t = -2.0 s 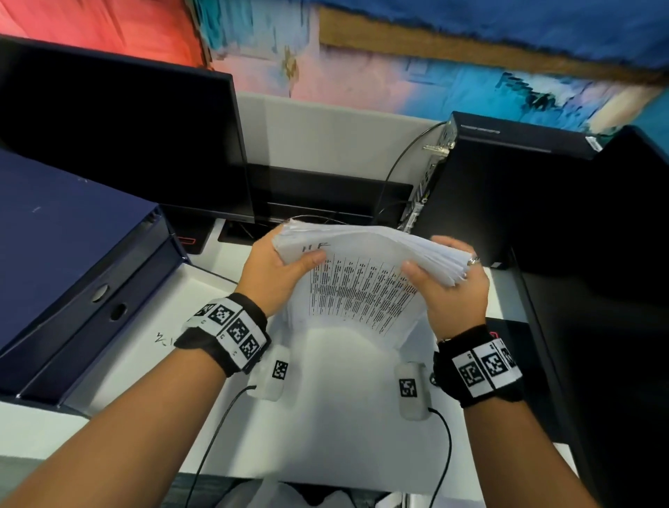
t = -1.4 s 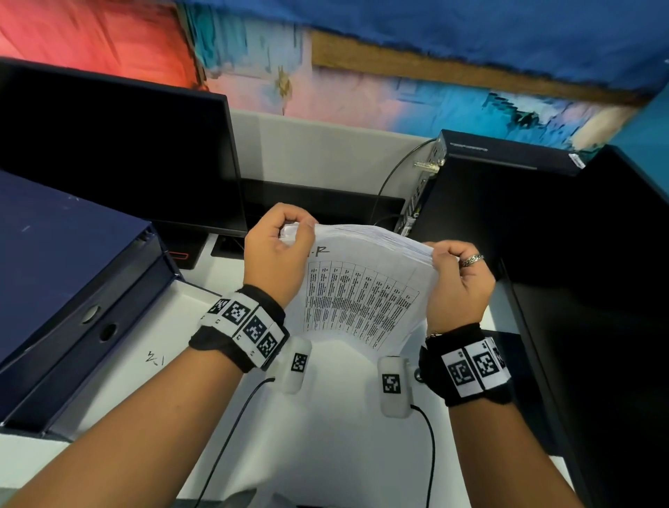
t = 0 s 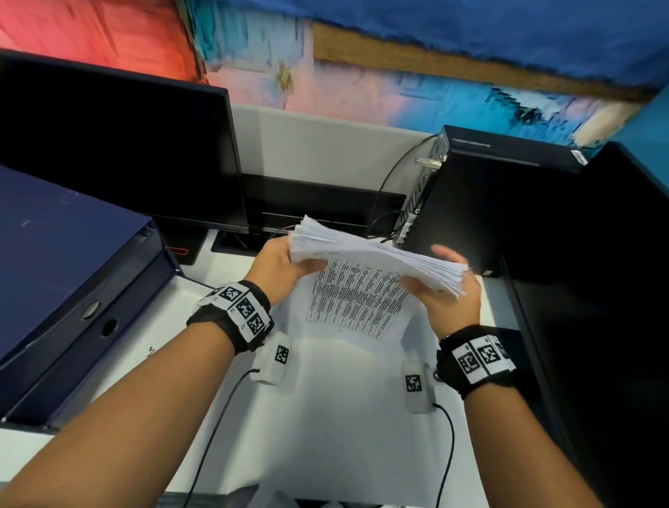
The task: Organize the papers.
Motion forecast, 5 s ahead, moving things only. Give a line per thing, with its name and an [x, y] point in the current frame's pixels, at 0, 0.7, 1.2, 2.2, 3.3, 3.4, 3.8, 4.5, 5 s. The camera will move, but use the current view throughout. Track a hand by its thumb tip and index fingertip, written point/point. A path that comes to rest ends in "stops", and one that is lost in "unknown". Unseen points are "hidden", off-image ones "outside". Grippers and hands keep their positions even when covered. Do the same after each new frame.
stack of printed papers marked HR: [366, 281] [361, 280] [357, 278] [342, 230] [386, 232] [375, 256] [364, 268] [367, 280] [364, 283]
left hand: [324, 265]/[328, 247] [324, 267]/[312, 242] [305, 210]/[311, 216] [280, 196]/[273, 210] [293, 260]/[253, 231] [310, 240]/[262, 191] [306, 228]/[299, 204] [313, 197]/[330, 199] [307, 197]/[319, 197]
right hand: [403, 280]/[428, 253] [394, 285]/[408, 277] [433, 244]/[423, 248] [379, 259]/[464, 232] [444, 247]/[461, 237] [440, 244]/[460, 225] [430, 263]/[440, 243] [425, 249]/[448, 232] [452, 251]/[452, 251]

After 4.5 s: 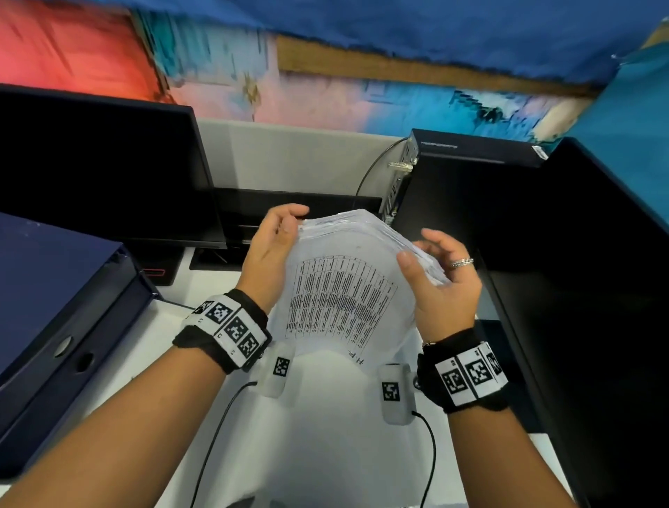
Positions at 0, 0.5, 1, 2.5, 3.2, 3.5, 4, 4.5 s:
stack of printed papers marked HR: [349, 289] [346, 292] [345, 292] [342, 294] [347, 290] [347, 289] [348, 292] [352, 276]
left hand: [288, 212]/[305, 211] [282, 212]/[295, 210] [305, 225]/[307, 225] [280, 248]/[289, 243] [314, 259]/[291, 214] [322, 272]/[298, 231] [318, 271]/[313, 246] [321, 250]/[283, 177]
right hand: [402, 255]/[424, 236] [428, 254]/[428, 254] [417, 254]/[417, 255] [398, 274]/[423, 248] [391, 275]/[404, 262] [407, 255]/[414, 252] [399, 266]/[419, 258] [387, 251]/[395, 237]

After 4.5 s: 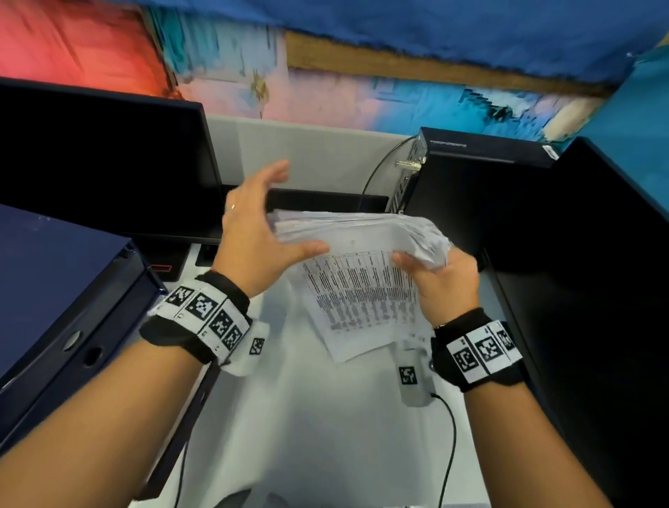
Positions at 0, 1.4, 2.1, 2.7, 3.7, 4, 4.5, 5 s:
stack of printed papers marked HR: [361, 274] [372, 284] [356, 315] [353, 318] [391, 273] [371, 281] [363, 289] [350, 282]
left hand: [330, 248]/[293, 174] [289, 285]/[289, 270] [285, 275]/[291, 277] [293, 278]/[300, 274] [326, 271]/[326, 260] [318, 296]/[310, 271] [322, 258]/[300, 229] [339, 249]/[334, 223]
right hand: [396, 250]/[404, 236] [443, 306]/[448, 299] [437, 303]/[443, 299] [419, 308]/[425, 292] [430, 288]/[498, 259] [403, 303]/[418, 284] [416, 266]/[427, 256] [384, 255]/[382, 239]

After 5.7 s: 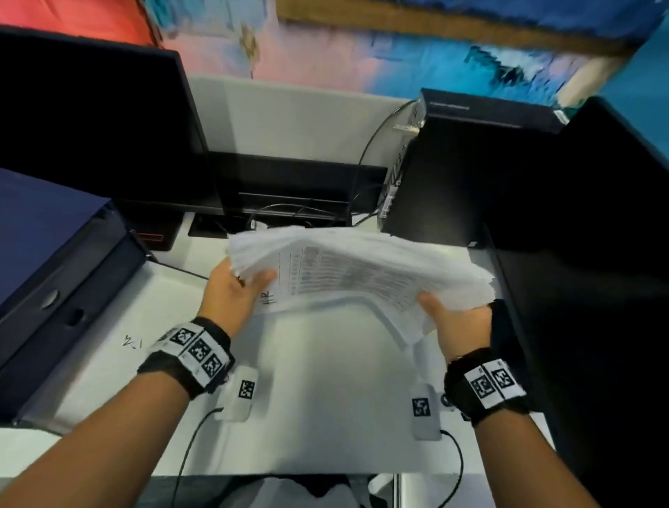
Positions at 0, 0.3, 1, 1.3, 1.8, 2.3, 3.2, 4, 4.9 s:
stack of printed papers marked HR: [353, 272] [345, 291] [343, 287] [344, 284] [352, 286] [382, 228] [344, 260] [351, 256] [347, 240]
left hand: [273, 271]/[267, 253] [275, 271]/[259, 250] [295, 275]/[286, 244] [288, 258]/[288, 246] [325, 270]/[320, 246] [311, 234]/[313, 222] [267, 190]/[269, 169] [299, 226]/[289, 196] [322, 210]/[311, 208]
right hand: [421, 294]/[435, 286] [416, 299]/[438, 278] [407, 289]/[418, 256] [412, 281]/[418, 270] [421, 278]/[418, 272] [406, 253]/[447, 234] [425, 226]/[429, 211] [397, 250]/[408, 229] [389, 221]/[400, 203]

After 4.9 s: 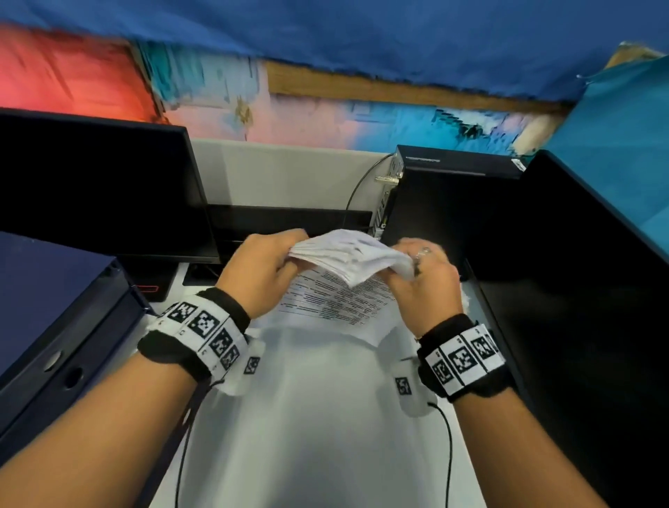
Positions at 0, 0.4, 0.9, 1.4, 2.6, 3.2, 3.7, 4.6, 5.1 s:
stack of printed papers marked HR: [343, 285] [351, 350] [365, 302] [357, 329] [349, 328] [379, 300] [360, 302] stops
left hand: [319, 259]/[309, 258] [293, 324]/[287, 321] [281, 319]/[282, 312] [291, 305]/[294, 290] [299, 303]/[301, 282] [352, 282]/[343, 279] [318, 318]/[310, 288] [329, 285]/[307, 249] [335, 293]/[330, 270]
right hand: [380, 266]/[388, 249] [415, 348]/[429, 340] [434, 331]/[437, 322] [437, 322]/[447, 311] [425, 321]/[428, 317] [439, 271]/[471, 238] [388, 316]/[401, 300] [388, 301]/[402, 278] [385, 305]/[395, 286]

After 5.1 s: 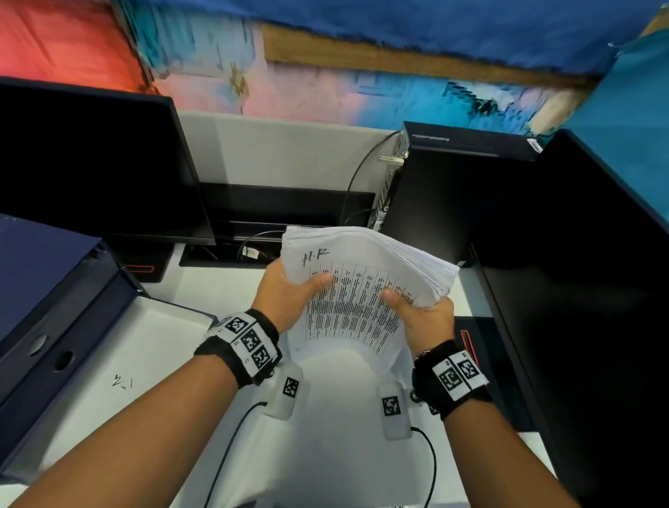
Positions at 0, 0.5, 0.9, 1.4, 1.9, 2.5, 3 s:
stack of printed papers marked HR: [360, 293] [341, 263] [358, 268] [342, 355] [343, 351] [358, 318] [349, 318]
left hand: [332, 280]/[328, 256] [316, 232]/[298, 234] [272, 269]/[267, 256] [277, 331]/[268, 326] [274, 338]/[268, 334] [269, 286]/[274, 279] [266, 279]/[263, 269]
right hand: [384, 294]/[396, 274] [390, 261]/[421, 229] [425, 297]/[444, 313] [404, 361]/[420, 351] [404, 356]/[416, 348] [405, 337]/[426, 345] [414, 322]/[418, 316]

